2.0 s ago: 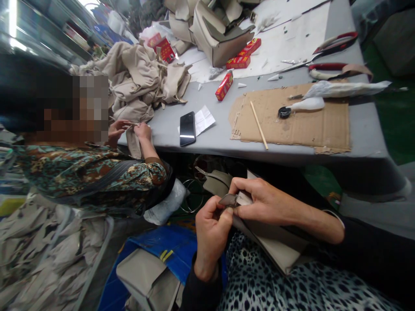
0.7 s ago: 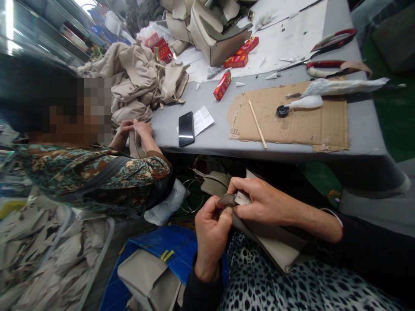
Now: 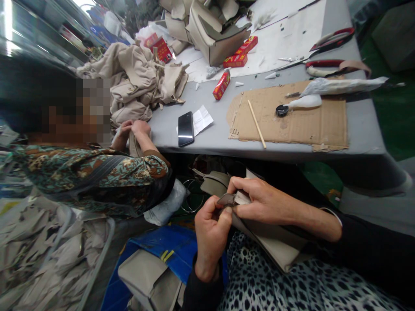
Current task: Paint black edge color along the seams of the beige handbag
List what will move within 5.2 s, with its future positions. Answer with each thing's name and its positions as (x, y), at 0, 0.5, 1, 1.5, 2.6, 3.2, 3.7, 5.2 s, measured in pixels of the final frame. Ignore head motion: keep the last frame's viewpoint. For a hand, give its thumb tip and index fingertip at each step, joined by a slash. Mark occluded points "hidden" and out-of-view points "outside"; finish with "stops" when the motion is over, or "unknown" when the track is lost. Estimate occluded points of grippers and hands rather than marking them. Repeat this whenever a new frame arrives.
left hand: (228, 206)/(230, 209) (228, 206)/(230, 210) (227, 207)/(229, 211) (227, 206)/(229, 210) (228, 208)/(228, 208) (229, 208)/(226, 200) (227, 206)/(228, 205) (227, 206)/(230, 206)

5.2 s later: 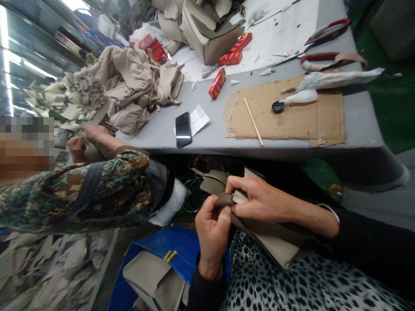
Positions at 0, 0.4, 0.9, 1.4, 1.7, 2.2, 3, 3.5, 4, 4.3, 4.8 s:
left hand: (226, 206)/(229, 205) (229, 209)/(229, 205) (234, 214)/(230, 206) (234, 209)/(230, 209) (235, 209)/(230, 210) (235, 210)/(229, 212) (235, 209)/(230, 211) (234, 210)/(230, 212) (234, 211)/(230, 212) (233, 210)/(230, 210) (231, 209)/(231, 206)
right hand: (236, 208)/(231, 202) (235, 210)/(232, 203) (238, 208)/(233, 202) (237, 208)/(232, 201) (238, 208)/(233, 201) (234, 189)/(234, 200) (232, 187)/(234, 200) (233, 190)/(234, 201) stops

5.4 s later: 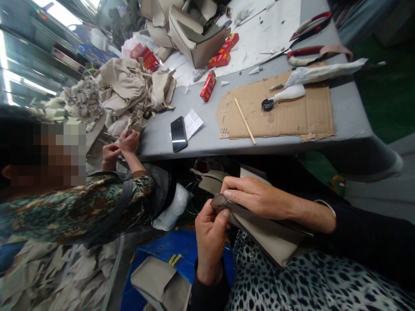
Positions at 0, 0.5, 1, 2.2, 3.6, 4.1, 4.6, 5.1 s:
beige handbag: (262, 227) (261, 226) (268, 231) (252, 274) (227, 237) stops
left hand: (226, 209)/(228, 207) (227, 207)/(227, 207) (229, 209)/(230, 207) (220, 227)/(224, 218) (204, 194)/(206, 191) stops
right hand: (224, 193)/(229, 203) (223, 194)/(229, 202) (233, 218)/(227, 203) (215, 216)/(223, 215) (199, 178)/(205, 184) (200, 178)/(206, 185) stops

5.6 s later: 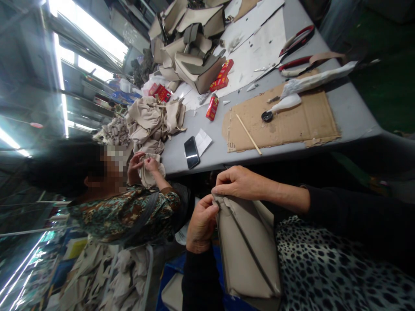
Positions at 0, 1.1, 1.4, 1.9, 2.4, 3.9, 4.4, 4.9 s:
beige handbag: (246, 245) (247, 244) (248, 244) (252, 244) (257, 251) (243, 193) (239, 205) (234, 219)
left hand: (221, 205)/(222, 199) (221, 204)/(222, 199) (222, 204)/(223, 200) (225, 201)/(221, 202) (230, 202)/(230, 205) (246, 203)/(238, 194) unknown
right hand: (216, 190)/(219, 196) (216, 189)/(221, 194) (217, 189)/(222, 194) (221, 194)/(223, 196) (232, 201)/(231, 199) unknown

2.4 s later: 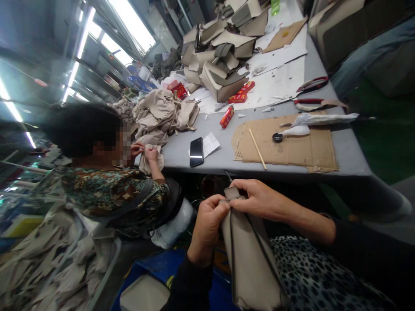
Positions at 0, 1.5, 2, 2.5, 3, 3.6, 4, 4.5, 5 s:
beige handbag: (250, 256) (243, 199) (237, 211) (230, 222) (246, 256) (229, 220) (221, 196) stops
left hand: (231, 205)/(229, 208) (245, 209)/(237, 200) unknown

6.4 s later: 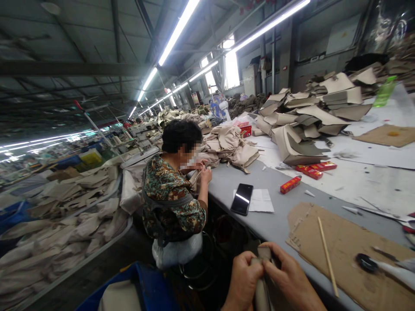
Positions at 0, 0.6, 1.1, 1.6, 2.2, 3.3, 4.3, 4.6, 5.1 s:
beige handbag: (267, 291) (268, 292) outside outside outside outside outside outside outside
left hand: (263, 267)/(261, 268) (264, 268)/(260, 269) (267, 270)/(263, 271) (269, 271)/(266, 272) (265, 265)/(260, 266) (250, 256)/(245, 250) (248, 244)/(248, 247) (251, 250)/(249, 251) (253, 255)/(249, 253)
right hand: (265, 261)/(259, 251) (265, 262)/(260, 252) (267, 263)/(260, 250) (270, 263)/(262, 249) (269, 255)/(264, 239) (275, 271)/(266, 249) stops

